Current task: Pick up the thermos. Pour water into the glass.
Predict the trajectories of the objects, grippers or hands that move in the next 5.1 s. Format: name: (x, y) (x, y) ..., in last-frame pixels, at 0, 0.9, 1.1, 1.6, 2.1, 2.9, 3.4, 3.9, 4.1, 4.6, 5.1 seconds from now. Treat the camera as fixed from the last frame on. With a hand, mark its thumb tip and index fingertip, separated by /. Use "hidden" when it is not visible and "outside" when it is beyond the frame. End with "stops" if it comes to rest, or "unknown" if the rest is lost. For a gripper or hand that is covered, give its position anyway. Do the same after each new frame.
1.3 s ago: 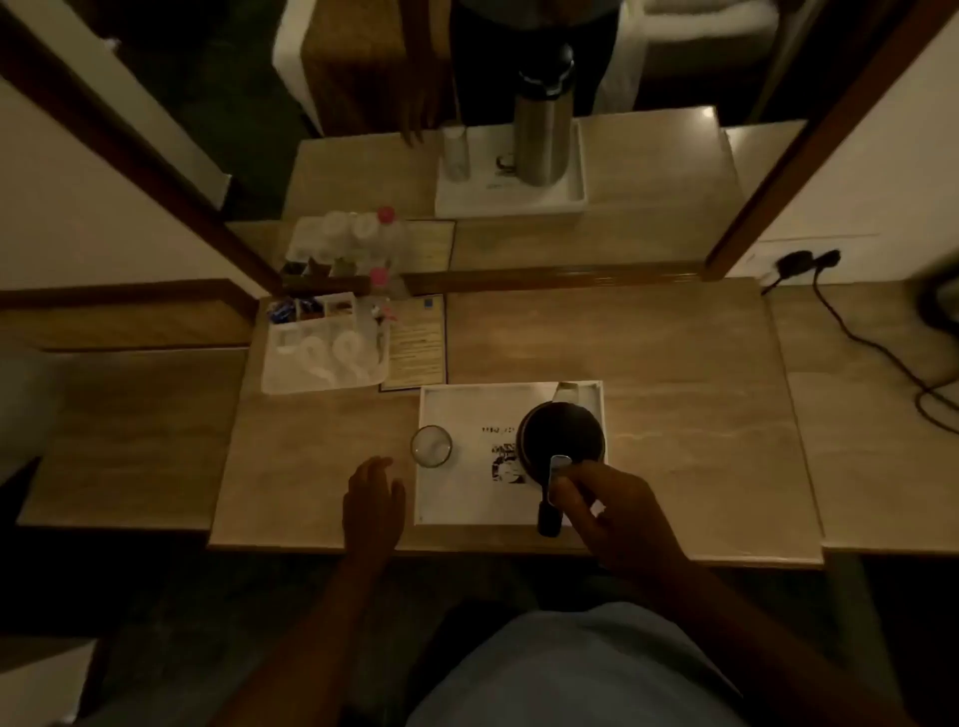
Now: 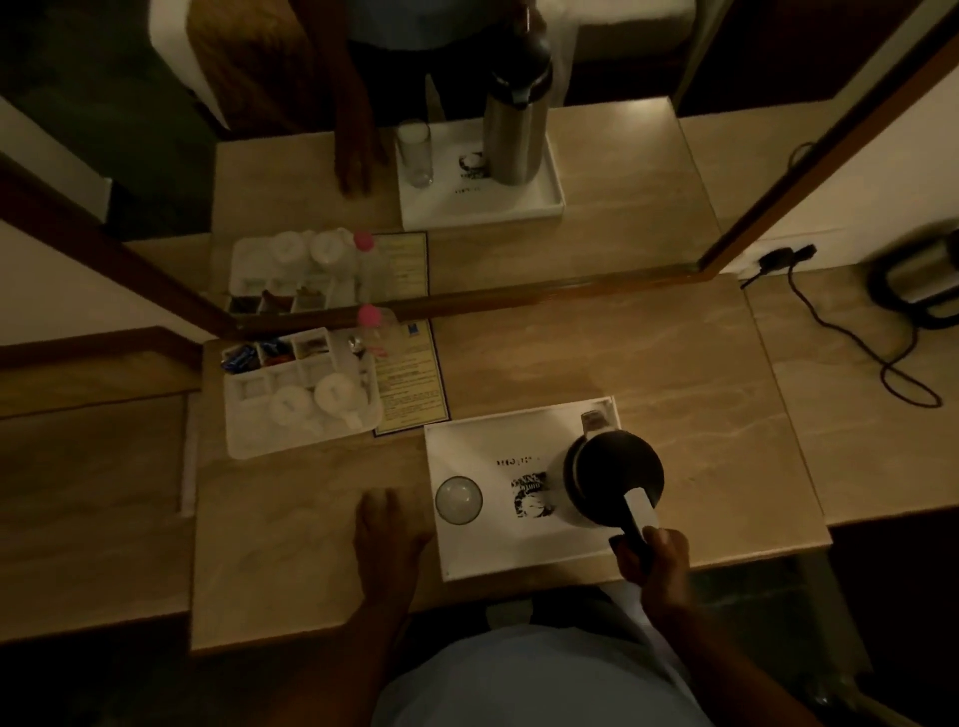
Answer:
steel thermos with black lid: (611, 480) (526, 533) (529, 529) (535, 522) (533, 521) (534, 526) (539, 522) (528, 530) (523, 531) stops
right hand: (636, 525)/(636, 570) (546, 524)/(597, 564) (542, 518)/(591, 556) (542, 512)/(569, 543) (523, 502)/(556, 540) (508, 503)/(543, 540) (505, 500)/(542, 534) (486, 509)/(538, 537) (477, 516)/(538, 536) stops

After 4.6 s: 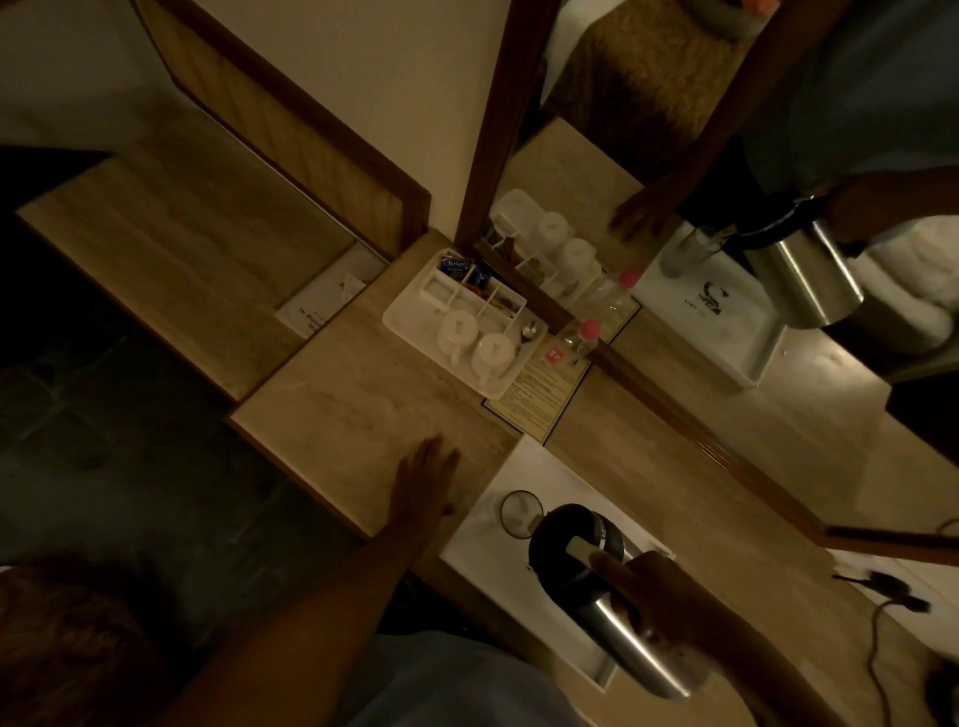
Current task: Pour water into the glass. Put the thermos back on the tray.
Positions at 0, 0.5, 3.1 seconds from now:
steel thermos with black lid: (611, 598) (614, 597) (629, 577)
right hand: (596, 553)/(612, 611) (596, 553)/(614, 608) (603, 617)/(640, 643)

